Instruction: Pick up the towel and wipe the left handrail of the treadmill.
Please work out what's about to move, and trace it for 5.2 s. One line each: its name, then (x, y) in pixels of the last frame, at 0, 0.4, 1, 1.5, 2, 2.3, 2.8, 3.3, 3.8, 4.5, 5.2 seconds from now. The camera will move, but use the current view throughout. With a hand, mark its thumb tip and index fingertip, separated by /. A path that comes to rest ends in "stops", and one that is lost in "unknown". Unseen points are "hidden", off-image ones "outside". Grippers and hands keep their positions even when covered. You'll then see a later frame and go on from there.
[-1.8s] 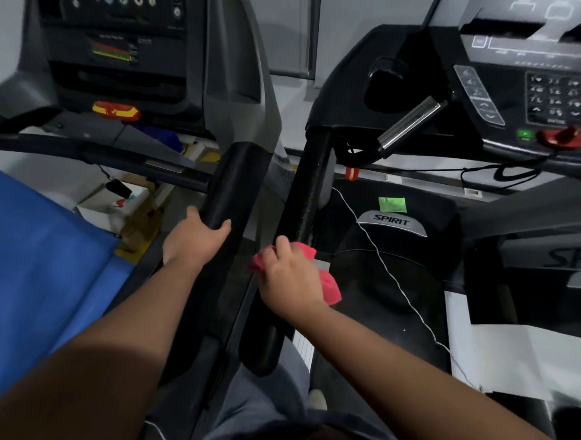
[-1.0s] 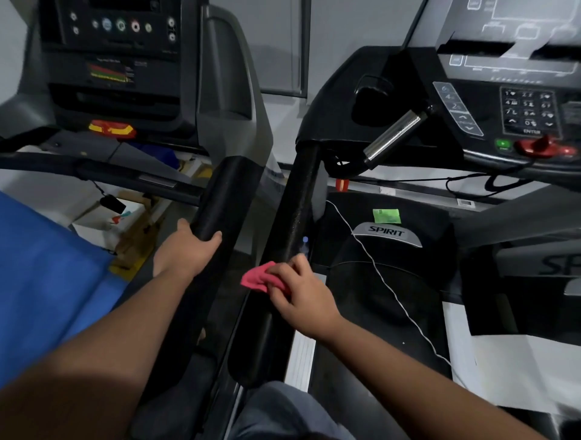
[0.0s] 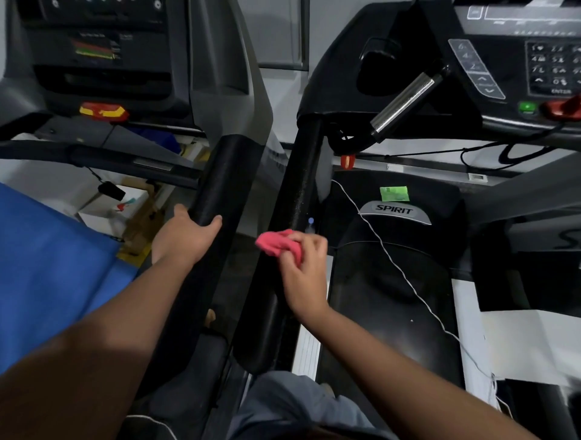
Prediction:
pink towel: (281, 246) (302, 244) (291, 231) (270, 241) (287, 256) (297, 252) (282, 233) (285, 234) (267, 234) (261, 260) (272, 243)
right hand: (283, 248)/(279, 241) (286, 257)/(282, 253) (294, 240)/(292, 239) (269, 261)/(263, 238) (247, 299)/(250, 288) (239, 263)/(247, 250) (242, 263)/(250, 237) (236, 257)/(248, 238) (234, 249)/(245, 233) (254, 266)/(248, 259) (251, 248)/(252, 235)

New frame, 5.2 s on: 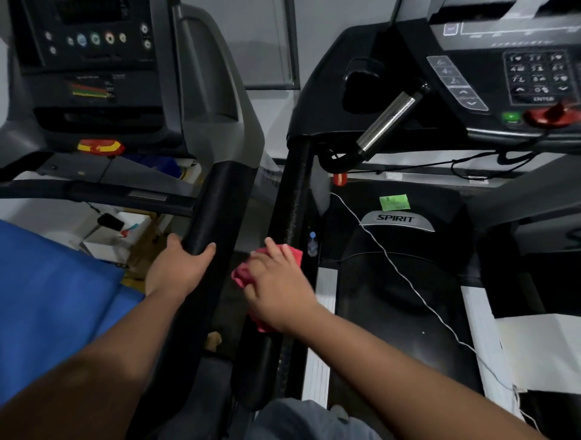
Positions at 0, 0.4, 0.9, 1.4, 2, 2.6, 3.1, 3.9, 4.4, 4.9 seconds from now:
pink towel: (265, 270) (263, 265) (271, 261) (270, 264) (289, 268) (289, 262) (297, 275) (280, 253) (285, 259) (312, 283)
right hand: (242, 278)/(245, 262) (237, 306)/(246, 280) (224, 291)/(238, 275) (273, 287)/(264, 266) (298, 273)/(300, 272) (291, 258)/(292, 263) (290, 257)/(290, 260) (279, 257)/(283, 251) (283, 262)/(284, 254) (251, 278)/(261, 270)

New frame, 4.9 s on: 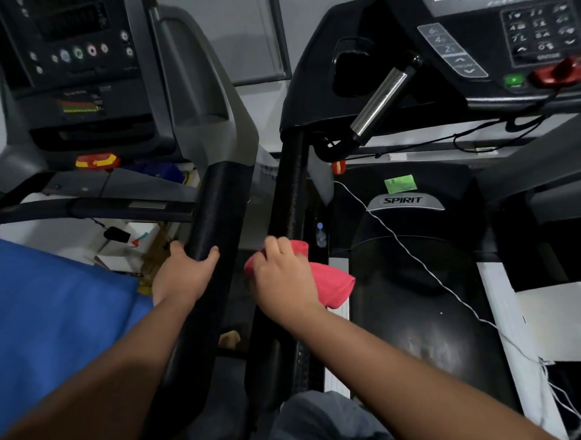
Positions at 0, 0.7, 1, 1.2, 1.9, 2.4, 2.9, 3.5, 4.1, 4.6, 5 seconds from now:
pink towel: (318, 277) (303, 253) (282, 243) (315, 270) (290, 257) (289, 254) (285, 243) (287, 240) (284, 239) (280, 245) (276, 246)
right hand: (256, 278)/(265, 269) (298, 254)/(295, 256) (289, 253)/(285, 248) (252, 251)/(260, 248) (240, 276)/(248, 255) (243, 285)/(249, 269) (238, 291)/(255, 280) (238, 275)/(255, 270) (235, 275)/(252, 271) (230, 283)/(242, 281) (281, 249)/(280, 246)

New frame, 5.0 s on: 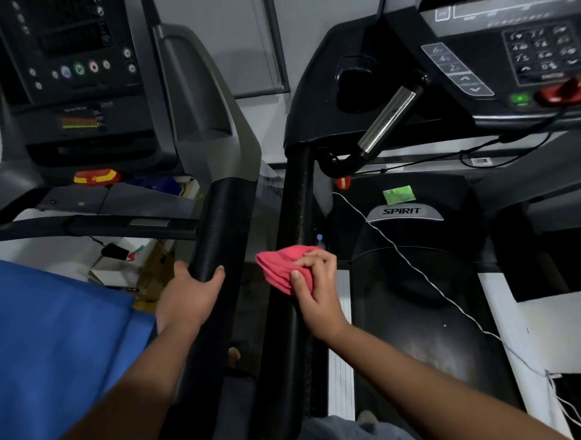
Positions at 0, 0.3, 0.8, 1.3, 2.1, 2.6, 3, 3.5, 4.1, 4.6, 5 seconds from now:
pink towel: (287, 267) (299, 265) (295, 265) (292, 267) (321, 346) (324, 293) (281, 286) (290, 277) (283, 293) (271, 293) (298, 263)
right hand: (292, 270)/(291, 267) (308, 274)/(306, 267) (295, 273)/(298, 255) (281, 279)/(281, 255) (310, 261)/(290, 279) (274, 276)/(294, 234) (277, 302)/(270, 282) (269, 314)/(261, 303) (267, 307)/(270, 307) (259, 301)/(261, 283) (257, 303)/(263, 297)

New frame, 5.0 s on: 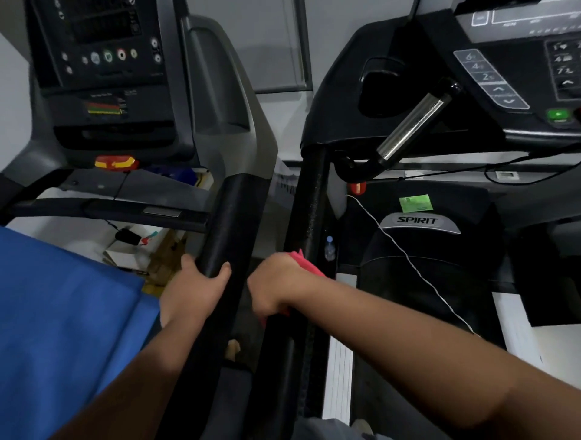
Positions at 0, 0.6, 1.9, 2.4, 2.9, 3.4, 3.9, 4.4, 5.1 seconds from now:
pink towel: (304, 267) (268, 286) (296, 268) (294, 255) (322, 251) (315, 249) (330, 263) (291, 245) (282, 244)
left hand: (225, 261)/(200, 265) (223, 261)/(197, 261) (224, 261)/(199, 263) (231, 272)/(210, 262) (295, 261)/(280, 262) (294, 261)/(279, 263) (291, 271)/(279, 264) (282, 263)/(280, 267) (268, 280)/(275, 281)
right hand: (258, 304)/(266, 297) (262, 285)/(275, 283) (304, 280)/(309, 268) (304, 264)/(306, 257) (321, 251)/(317, 249) (318, 253)/(311, 250) (278, 245)/(281, 234) (292, 245)/(287, 229) (283, 237)/(285, 231)

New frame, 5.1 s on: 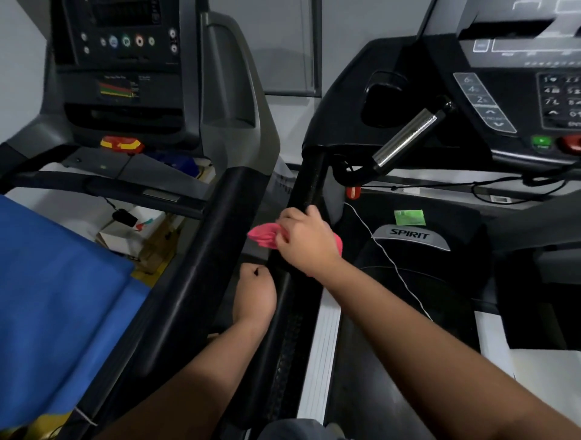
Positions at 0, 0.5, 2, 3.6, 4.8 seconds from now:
pink towel: (274, 236) (299, 238) (290, 236) (279, 224) (285, 237)
left hand: (257, 269)/(264, 271) (258, 264)/(263, 268) (265, 263)/(266, 269) (259, 269)/(258, 256) (256, 268)/(261, 271)
right hand: (275, 229)/(278, 224) (311, 240)/(304, 233) (284, 237)/(285, 221) (253, 247)/(262, 251) (297, 236)/(289, 229)

